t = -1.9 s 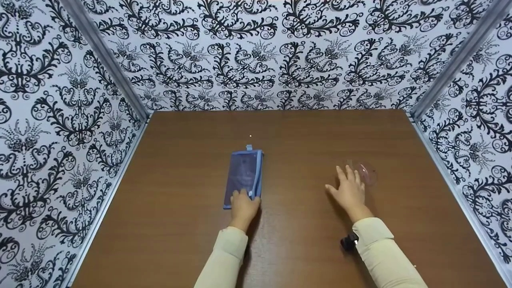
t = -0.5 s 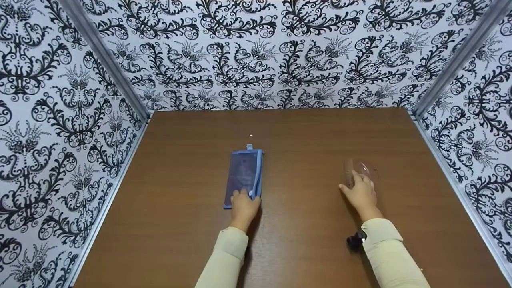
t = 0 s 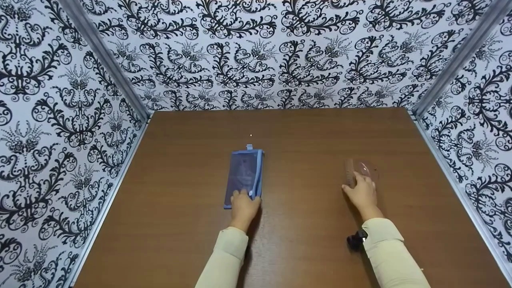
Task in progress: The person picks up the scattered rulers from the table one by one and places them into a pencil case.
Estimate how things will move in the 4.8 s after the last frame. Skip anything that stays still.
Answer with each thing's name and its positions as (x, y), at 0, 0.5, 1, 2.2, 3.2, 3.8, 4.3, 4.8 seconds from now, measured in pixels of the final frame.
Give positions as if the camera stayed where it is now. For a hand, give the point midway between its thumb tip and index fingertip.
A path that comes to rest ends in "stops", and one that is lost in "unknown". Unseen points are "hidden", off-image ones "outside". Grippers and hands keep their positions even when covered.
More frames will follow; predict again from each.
clear straight ruler: (352, 177) (351, 177) (351, 177) (350, 177) (346, 171) (337, 170) (329, 169) (320, 169)
right hand: (351, 181) (352, 183) (353, 185) (355, 185) (351, 180) (342, 178) (334, 177) (325, 176)

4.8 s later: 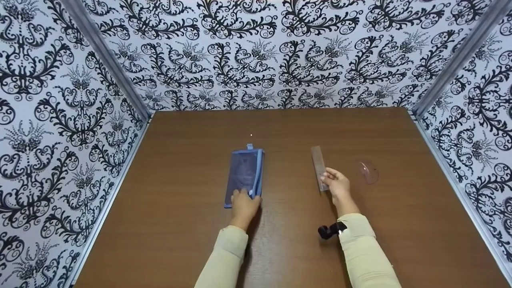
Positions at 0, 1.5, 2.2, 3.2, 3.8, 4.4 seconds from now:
clear straight ruler: (320, 169) (298, 172) (290, 175) (276, 177) (269, 179) (262, 179)
right hand: (325, 176) (303, 179) (295, 181) (281, 184) (275, 184) (268, 184)

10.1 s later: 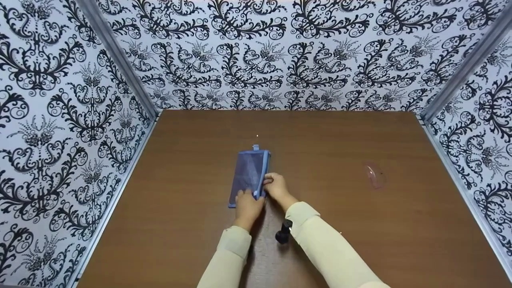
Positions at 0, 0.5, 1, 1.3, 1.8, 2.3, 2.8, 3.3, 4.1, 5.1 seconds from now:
right hand: (267, 184) (272, 180) (279, 178) (284, 177) (292, 175) (299, 173) (303, 172) (313, 170) (331, 166) (352, 164)

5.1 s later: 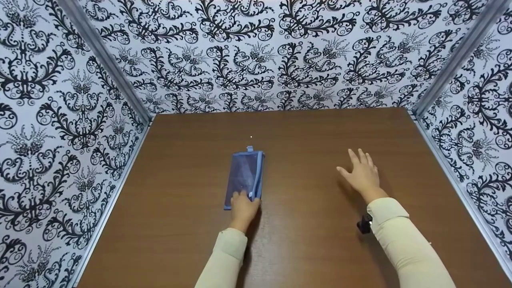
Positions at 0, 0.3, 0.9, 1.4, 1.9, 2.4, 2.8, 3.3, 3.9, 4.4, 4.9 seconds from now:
right hand: (345, 161) (351, 162) (362, 163) (368, 162) (374, 165) (375, 168) (374, 170) stops

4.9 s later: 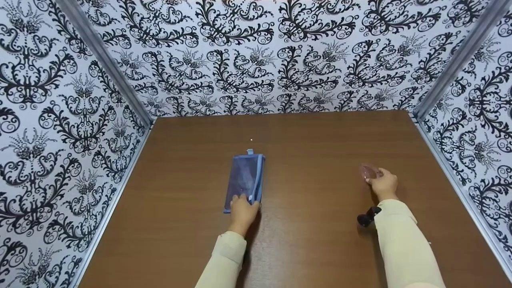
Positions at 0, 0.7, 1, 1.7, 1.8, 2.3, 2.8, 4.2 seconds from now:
clear pink protractor: (370, 176) (370, 175) (372, 177) (373, 178) (373, 177) (370, 174) (365, 174) (346, 172)
right hand: (376, 176) (376, 176) (377, 177) (378, 177) (379, 177) (377, 176) (372, 175) (352, 175)

